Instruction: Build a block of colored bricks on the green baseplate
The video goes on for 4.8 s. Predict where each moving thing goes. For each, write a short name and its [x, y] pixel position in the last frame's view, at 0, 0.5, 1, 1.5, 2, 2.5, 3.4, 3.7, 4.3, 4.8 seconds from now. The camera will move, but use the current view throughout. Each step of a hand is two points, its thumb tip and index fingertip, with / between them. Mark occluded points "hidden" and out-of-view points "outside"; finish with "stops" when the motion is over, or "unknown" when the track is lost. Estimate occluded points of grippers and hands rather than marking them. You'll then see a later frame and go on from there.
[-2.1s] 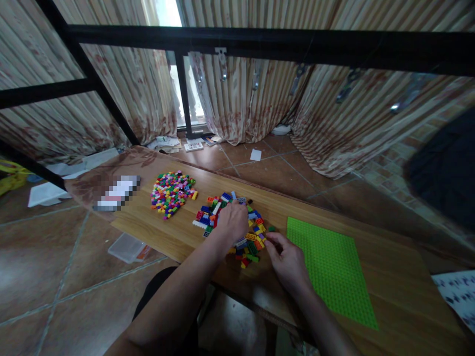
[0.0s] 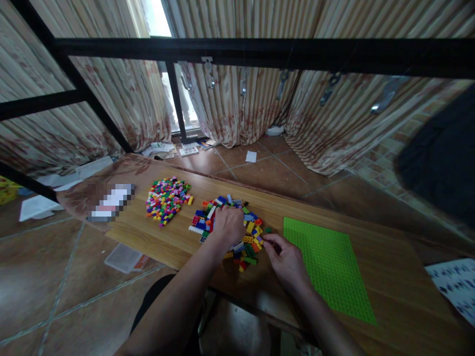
small cluster of pink, orange and white bricks: hidden [253, 214] [281, 227] [287, 230] [286, 230] [286, 228] [292, 235] [299, 244] [287, 247] [285, 246]
left hand: [241, 224]/[240, 221] [253, 218]/[254, 220] [286, 233]/[283, 232] [296, 231]/[286, 230] [285, 227]/[284, 226] [292, 227]/[285, 227] [288, 228]/[285, 230] [255, 220]/[258, 223] [214, 210]/[211, 211] [207, 210]/[208, 212]
right hand: [265, 242]/[261, 239] [268, 236]/[265, 233] [285, 229]/[280, 229] [292, 228]/[288, 228] [297, 227]/[290, 233] [296, 229]/[294, 233] [295, 228]/[293, 235] [298, 231]/[295, 236] [284, 234]/[282, 234] [283, 235]/[280, 232]

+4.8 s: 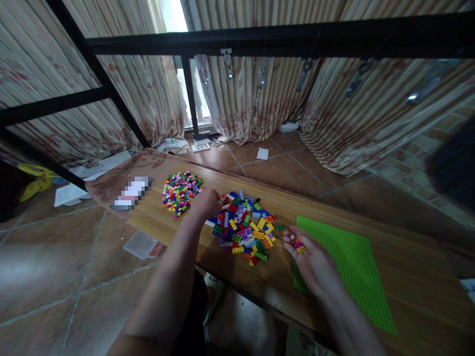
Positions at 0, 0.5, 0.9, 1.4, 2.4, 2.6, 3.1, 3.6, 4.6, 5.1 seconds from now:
small cluster of pink, orange and white bricks: [298, 243] [268, 221] [265, 213] [260, 205] [267, 215] hidden hidden hidden hidden hidden
left hand: [219, 203]/[219, 205] [220, 202]/[223, 200] [226, 202]/[228, 201] [257, 212]/[260, 199] [266, 212]/[268, 200] [264, 214]/[269, 205] [243, 210]/[252, 208] [228, 192]/[232, 191] [211, 197]/[213, 202] [209, 193]/[211, 198]
right hand: [296, 232]/[292, 229] [271, 210]/[267, 207] [260, 206]/[255, 205] [259, 203]/[259, 203] [269, 202]/[264, 209] [264, 204]/[263, 212] [261, 210]/[258, 211] [259, 205]/[254, 202] [250, 205]/[245, 203] [215, 240]/[215, 238]

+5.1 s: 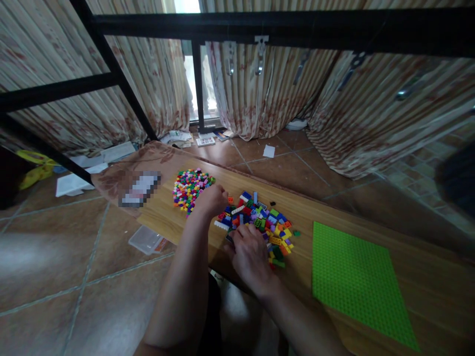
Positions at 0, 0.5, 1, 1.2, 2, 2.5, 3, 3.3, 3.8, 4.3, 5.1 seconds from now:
green baseplate: [356, 278] [356, 278] [356, 278] [356, 278] [356, 278] [356, 278] [356, 278] [355, 271] [331, 262] [326, 262] [340, 267]
gray brick: hidden hidden hidden hidden hidden [294, 213] [356, 243] [389, 260] [364, 261] [341, 258] [340, 249]
left hand: [225, 194]/[225, 199] [225, 205]/[225, 211] [222, 195]/[222, 201] [222, 193]/[223, 200] [228, 193]/[229, 200] [237, 192]/[238, 197] [321, 238]/[323, 234] [349, 303]/[354, 275] [318, 286]/[327, 265] [312, 284]/[323, 264] [318, 249]/[327, 239]
right hand: [231, 243]/[231, 240] [238, 238]/[237, 241] [245, 234]/[244, 238] [239, 235]/[237, 235] [264, 205]/[262, 205] [293, 217]/[292, 217] [355, 246]/[359, 246] [388, 264]/[392, 264] [372, 263]/[370, 262] [341, 263]/[339, 255] [343, 251]/[337, 247]

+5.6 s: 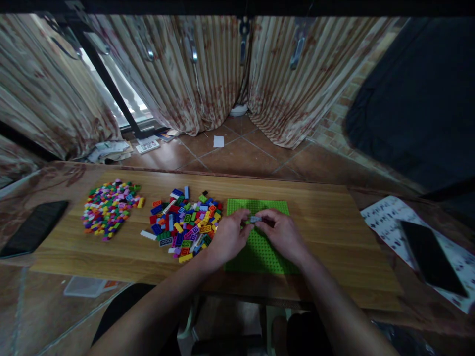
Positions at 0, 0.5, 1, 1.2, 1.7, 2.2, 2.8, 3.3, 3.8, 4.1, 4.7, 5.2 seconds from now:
gray brick: [255, 220] [266, 212] [260, 218] [254, 221] stops
left hand: [251, 227]/[252, 217] [259, 253]/[261, 233] [242, 229]/[247, 216] [236, 221]/[242, 211] [235, 221]/[241, 211] [236, 222]/[244, 217] [237, 227]/[250, 224] [241, 230]/[249, 228] [241, 233]/[248, 227] [243, 234]/[248, 230] [241, 227]/[247, 225] [239, 223]/[245, 223]
right hand: [258, 221]/[255, 219] [269, 215]/[266, 212] [262, 221]/[259, 219] [257, 223]/[254, 221] [254, 224]/[250, 223] [253, 226]/[250, 225] [253, 225]/[249, 225] [253, 225]/[249, 225] [253, 225]/[250, 225] [253, 225]/[250, 223] [258, 226]/[253, 217] [254, 225]/[251, 224]

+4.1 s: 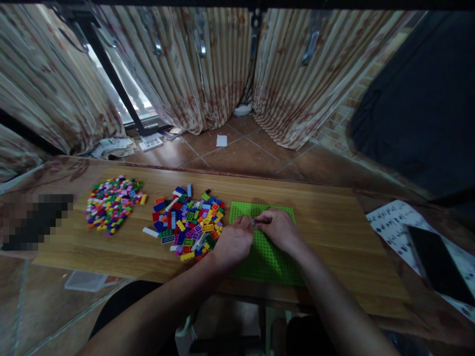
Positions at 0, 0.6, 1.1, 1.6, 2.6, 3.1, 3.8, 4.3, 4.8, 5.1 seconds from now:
left hand: [245, 234]/[250, 230] [244, 226]/[250, 225] [242, 223]/[248, 222] [242, 222]/[247, 225] [241, 231]/[250, 227] [243, 234]/[249, 228] [207, 195]/[215, 196] [201, 212]/[211, 209] [205, 218]/[211, 212] [207, 220]/[210, 214]
right hand: [256, 225]/[253, 223] [261, 226]/[257, 217] [257, 225]/[253, 224] [255, 227]/[252, 226] [254, 224]/[251, 225] [253, 225]/[250, 224] [261, 216]/[256, 215] [241, 245]/[238, 251] stops

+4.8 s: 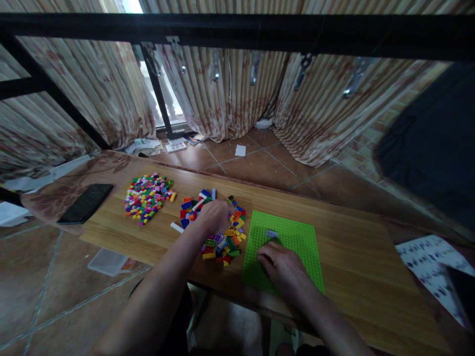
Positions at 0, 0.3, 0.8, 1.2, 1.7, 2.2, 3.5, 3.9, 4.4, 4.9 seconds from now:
yellow brick: hidden hidden [246, 219] [289, 231] [289, 237] [288, 235] [282, 237] stops
left hand: [229, 222]/[233, 217] [229, 223]/[232, 218] [246, 227]/[246, 222] [274, 241]/[281, 226] [268, 235]/[274, 227] [269, 236]/[275, 233] [269, 242]/[282, 237] [262, 230]/[275, 219] [266, 241]/[282, 236] [272, 242]/[280, 237]
right hand: [261, 255]/[258, 262] [262, 256]/[259, 262] [266, 242]/[261, 242] [287, 232]/[285, 230] [291, 239]/[287, 235] [291, 239]/[287, 237] [285, 237]/[279, 238] [296, 235]/[290, 229] [284, 237]/[279, 237] [283, 236]/[279, 238]

